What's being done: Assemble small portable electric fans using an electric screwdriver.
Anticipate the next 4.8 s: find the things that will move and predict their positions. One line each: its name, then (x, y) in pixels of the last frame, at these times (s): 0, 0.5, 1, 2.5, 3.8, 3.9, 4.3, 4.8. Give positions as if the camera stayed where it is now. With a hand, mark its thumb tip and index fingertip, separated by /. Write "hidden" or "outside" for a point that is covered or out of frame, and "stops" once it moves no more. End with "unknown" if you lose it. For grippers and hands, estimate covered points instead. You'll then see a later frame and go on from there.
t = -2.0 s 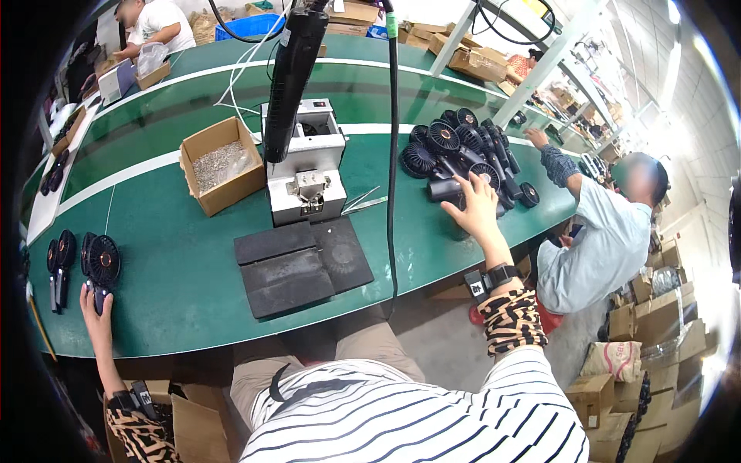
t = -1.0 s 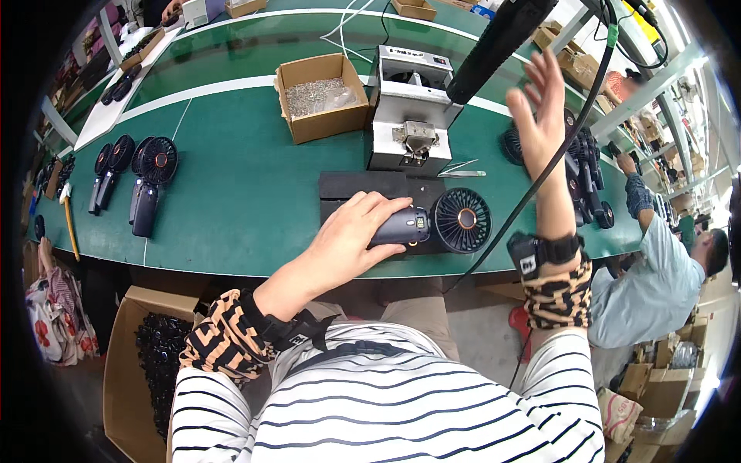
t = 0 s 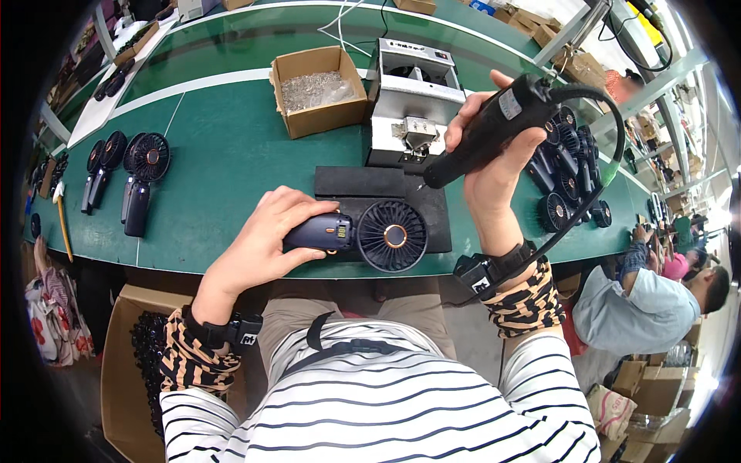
black electric screwdriver: (489, 130) (510, 117) (504, 138) (488, 127) (477, 78) (480, 78) (497, 122) (488, 169)
dark handheld fan: (355, 234) (408, 207) stops
left hand: (321, 258)/(331, 207) (385, 222)/(382, 175) (404, 219)/(394, 211) (388, 227)/(391, 190) (391, 229)/(390, 191) unknown
right hand: (552, 138)/(487, 73) (583, 125)/(507, 46) (591, 164)/(482, 52) (560, 147)/(479, 61) (543, 83)/(481, 23) (546, 83)/(480, 24) (582, 142)/(492, 51) (561, 198)/(488, 97)

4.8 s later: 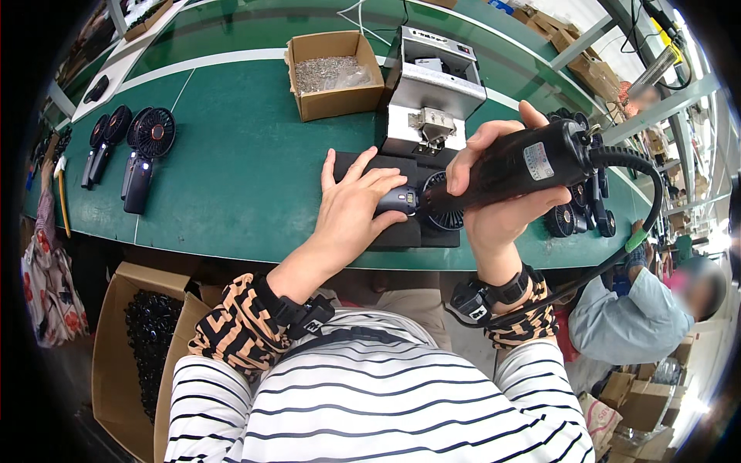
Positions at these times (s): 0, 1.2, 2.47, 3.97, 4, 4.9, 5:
black electric screwdriver: (509, 168) (559, 123) (502, 13) (502, 13) (502, 13) (499, 6) (536, 24)
dark handheld fan: (419, 200) (379, 170) (333, 240) (138, 129) (140, 126) (139, 138) (139, 138)
dark handheld fan: (563, 219) (563, 219) (563, 219) (563, 219) (563, 206) (413, 199) (409, 204)
left hand: (398, 216)/(401, 181) (368, 203)/(355, 171) (320, 272)/(312, 239) (134, 147)/(119, 125) (142, 140)/(127, 116) (384, 205)/(401, 176) (391, 217)/(408, 180)
right hand: (578, 203)/(511, 94) (621, 125)/(567, 69) (385, 227)/(357, 185) (540, 204)/(563, 181) (540, 213)/(566, 187) outside (544, 9)/outside

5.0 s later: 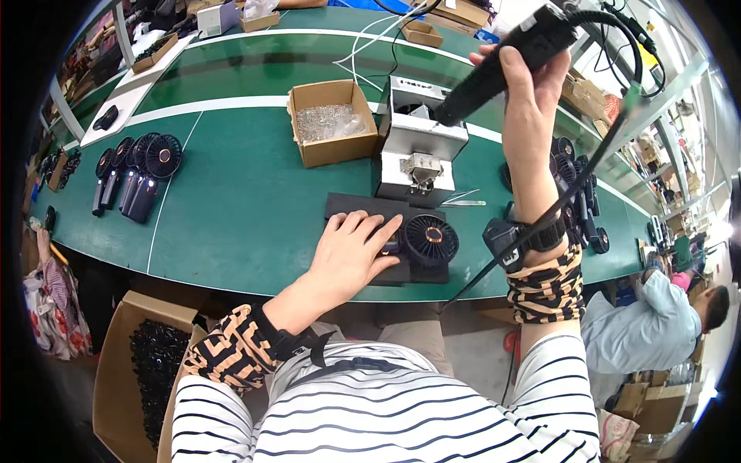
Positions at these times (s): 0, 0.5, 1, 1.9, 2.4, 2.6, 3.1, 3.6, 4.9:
black electric screwdriver: (504, 66) (476, 116) (490, 156) (480, 206) (474, 123) (482, 131) (491, 197) (491, 214) (506, 63)
dark handheld fan: (401, 241) (410, 236) (412, 238) (410, 239) (412, 237) (413, 239) (413, 237) (410, 235) (348, 212)
left hand: (388, 254)/(402, 219) (396, 256)/(395, 219) (397, 254)/(399, 220) (398, 257)/(399, 224) (397, 256)/(400, 221) (399, 256)/(400, 222) (398, 252)/(400, 219) (399, 254)/(401, 220) (351, 238)/(337, 217)
right hand: (508, 52)/(520, 36) (535, 102)/(472, 60) (560, 161)/(476, 95) (537, 235)/(472, 157) (532, 122)/(475, 67) (541, 133)/(477, 76) (554, 226)/(482, 134) (551, 247)/(479, 159) (496, 221)/(500, 197)

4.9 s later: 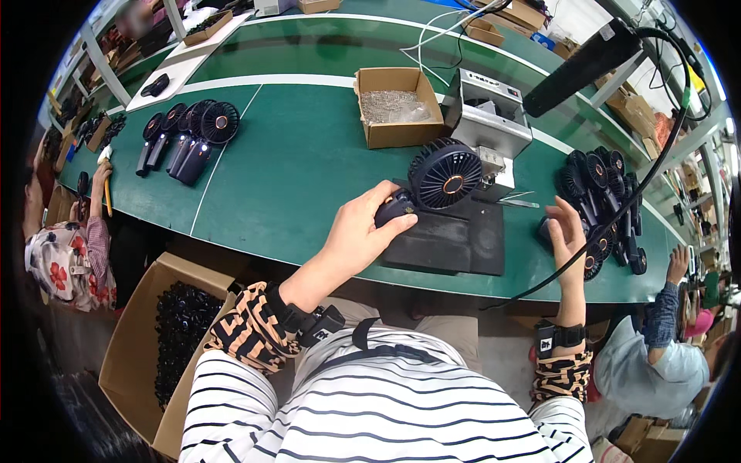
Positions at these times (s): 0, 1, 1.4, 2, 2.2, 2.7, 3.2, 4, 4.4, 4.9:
black electric screwdriver: (581, 67) (581, 67) (581, 67) (581, 67) (581, 67) (581, 67) (567, 66) (549, 118) (554, 142) (547, 121)
dark handheld fan: (419, 191) (650, 287) (645, 284) (649, 279) (649, 279) (649, 279) hidden hidden hidden hidden
dark handheld fan: hidden (582, 249) (580, 248) (572, 242) (552, 244) (510, 231) (478, 228) stops
dark handheld fan: (636, 256) (636, 256) (636, 256) (632, 249) (628, 250) (623, 239) hidden hidden hidden hidden
left hand: (413, 219)/(400, 197) (500, 256)/(520, 236) (534, 252)/(560, 225) (502, 258)/(528, 222) (482, 259)/(502, 220) (443, 248)/(459, 202) (437, 246)/(447, 209) (449, 242)/(456, 206) stops
right hand: (549, 223)/(555, 200) (651, 300)/(646, 291) (647, 297)/(635, 294) (624, 253)/(639, 258) (618, 251)/(631, 254) (623, 255)/(632, 252) (562, 57)/(570, 29) (593, 114)/(546, 64) (606, 151)/(550, 83) (595, 122)/(547, 67)

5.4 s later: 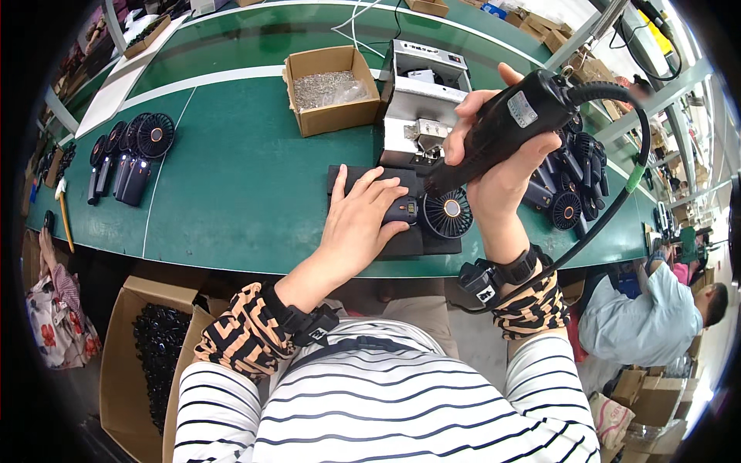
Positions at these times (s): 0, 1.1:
black electric screwdriver: (500, 133) (498, 80)
right hand: (569, 150)/(492, 64) (565, 85)/(499, 24)

